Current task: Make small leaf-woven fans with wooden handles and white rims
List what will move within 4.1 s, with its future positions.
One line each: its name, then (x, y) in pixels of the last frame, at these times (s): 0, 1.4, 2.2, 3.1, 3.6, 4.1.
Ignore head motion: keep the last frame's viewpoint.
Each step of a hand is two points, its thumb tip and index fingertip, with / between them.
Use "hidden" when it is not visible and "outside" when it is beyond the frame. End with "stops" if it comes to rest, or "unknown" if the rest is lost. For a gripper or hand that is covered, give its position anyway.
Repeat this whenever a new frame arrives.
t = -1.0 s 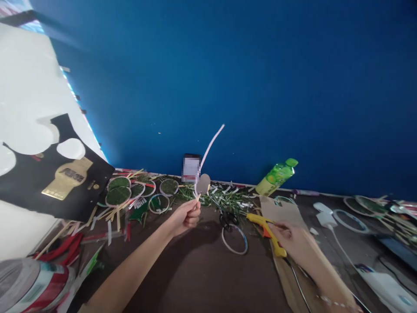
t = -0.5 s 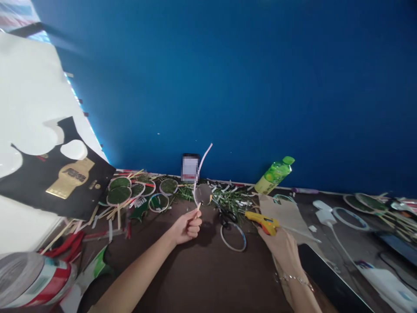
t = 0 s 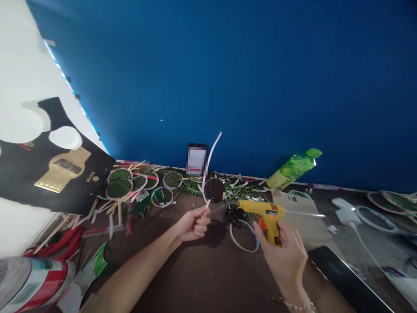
small green woven fan with wooden handle: (214, 191) (219, 197) (219, 198) (219, 197) stops
long white rim strip: (208, 163) (222, 166) (220, 166) (218, 165) (215, 165) (213, 165)
yellow hot glue gun: (267, 215) (255, 216) (254, 216) (253, 217) (260, 226) (275, 215)
right hand: (257, 223)/(271, 219) (249, 226)/(261, 221) (250, 225)/(261, 221) (251, 227)/(261, 225) (253, 233)/(268, 234) (266, 224)/(280, 220)

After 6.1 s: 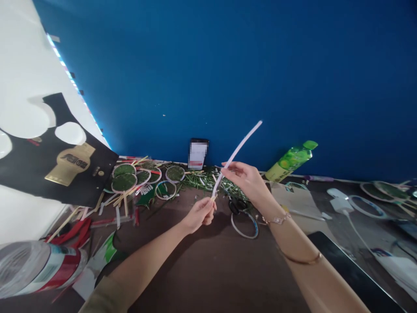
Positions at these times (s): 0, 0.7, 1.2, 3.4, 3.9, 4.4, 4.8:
small green woven fan with wooden handle: (217, 186) (219, 187) (219, 188) (227, 195) stops
long white rim strip: (233, 156) (261, 172) (264, 176) (291, 189) (288, 186) (286, 185) (289, 187)
left hand: (213, 201)/(213, 209) (213, 202)/(214, 210) (208, 204)/(211, 206) (216, 210)/(214, 216) stops
right hand: (222, 170)/(221, 168) (233, 185)/(232, 184) (229, 193)/(230, 192) unknown

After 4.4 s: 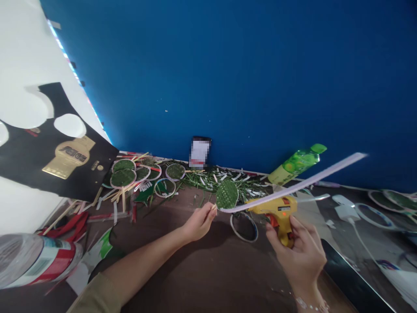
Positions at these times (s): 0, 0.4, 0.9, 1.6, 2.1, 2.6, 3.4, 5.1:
small green woven fan with wooden handle: (227, 196) (227, 195) (227, 196) (228, 198) (230, 200) (230, 201) (231, 202) (234, 202)
long white rim strip: (291, 190) (295, 192) (296, 193) (300, 198) (305, 202) (307, 205) (307, 208) (293, 214)
yellow hot glue gun: (278, 210) (280, 211) (282, 211) (287, 212) (291, 211) (293, 210) (294, 209) (277, 217)
right hand: (268, 224)/(285, 214) (270, 223)/(286, 214) (271, 224)/(289, 215) (274, 224)/(293, 215) (277, 223)/(295, 215) (279, 222)/(298, 215) (281, 222)/(300, 215) (287, 225)/(279, 216)

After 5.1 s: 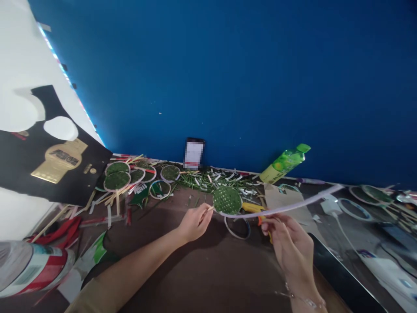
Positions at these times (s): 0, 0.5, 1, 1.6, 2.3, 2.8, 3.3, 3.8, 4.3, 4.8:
small green woven fan with wooden handle: (227, 201) (232, 209) (234, 216) (236, 222) (236, 225) (236, 224) (236, 222) (236, 215) stops
long white rim strip: (280, 210) (278, 218) (274, 219) (262, 224) (258, 226) (255, 228) (251, 222) (265, 212) (273, 219) (270, 224)
left hand: (210, 212)/(212, 214) (213, 215)/(213, 221) (217, 221)/(211, 230) (218, 226)/(211, 233) (219, 227)/(209, 234) (219, 228)/(211, 234) (218, 227)/(217, 230) (218, 224)/(220, 225) (215, 222)/(220, 219) (214, 219)/(219, 215)
right hand: (274, 219)/(268, 212) (269, 219)/(268, 217) (267, 220)/(264, 215) (264, 219)/(260, 213) (260, 217)/(255, 213) (258, 215)/(249, 210) (257, 213)/(252, 213) (258, 211)/(257, 211) (270, 214)/(265, 217) unknown

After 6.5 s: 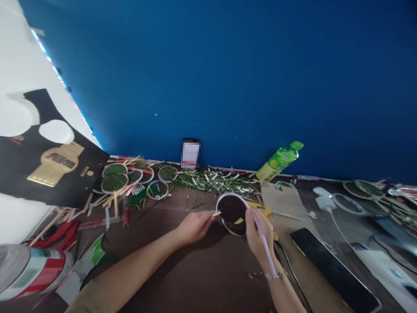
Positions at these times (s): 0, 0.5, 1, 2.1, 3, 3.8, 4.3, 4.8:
small green woven fan with wooden handle: (231, 214) (231, 215) (231, 216) (213, 229) (209, 226) (209, 228) (204, 220) (203, 220)
long white rim strip: (255, 221) (256, 220) (256, 218) (234, 220) (228, 224) (228, 225) (216, 196) (215, 197)
yellow hot glue gun: (260, 210) (260, 210) (260, 210) (260, 210) (260, 210) (260, 210) (257, 212) (245, 205)
left hand: (213, 220)/(219, 214) (215, 221)/(223, 217) (218, 225)/(221, 232) (215, 220)/(212, 216) (211, 215)/(208, 207) (214, 219)/(212, 212) (205, 206)/(202, 202) (204, 207)/(203, 203)
right hand: (248, 211)/(245, 220) (247, 211)/(245, 221) (248, 211)/(245, 219) (225, 218)/(226, 223) (225, 222)/(226, 223) (221, 224)/(223, 221) (251, 218)/(264, 221) (241, 217)/(252, 208)

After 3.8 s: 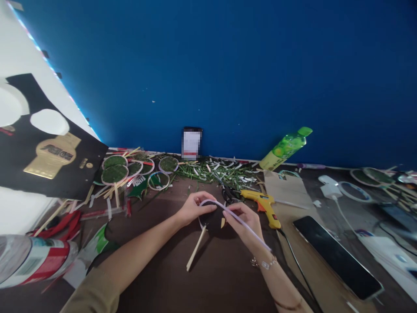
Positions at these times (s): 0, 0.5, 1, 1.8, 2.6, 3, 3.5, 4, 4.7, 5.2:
small green woven fan with wooden handle: (211, 217) (206, 209) (206, 209) (206, 210) (205, 210) (205, 209) (204, 208) stops
long white rim strip: (231, 214) (218, 186) (217, 187) (219, 187) (218, 186) (217, 185) (215, 184) (213, 183) (211, 182) (211, 181)
yellow hot glue gun: (263, 203) (261, 200) (249, 193) (242, 194) (242, 193) (243, 193) stops
left hand: (217, 208)/(214, 201) (207, 196)/(204, 191) (206, 197)/(205, 193) (207, 198)/(206, 193) (206, 198)/(205, 192) (206, 197)/(205, 192) (205, 196)/(204, 191) (205, 195)/(203, 190) stops
right hand: (224, 213)/(226, 210) (254, 207)/(267, 210) (244, 206)/(255, 197) (240, 206)/(248, 199) (242, 207)/(249, 198) (243, 206)/(250, 198) (244, 206)/(251, 198) (245, 207)/(252, 198) stops

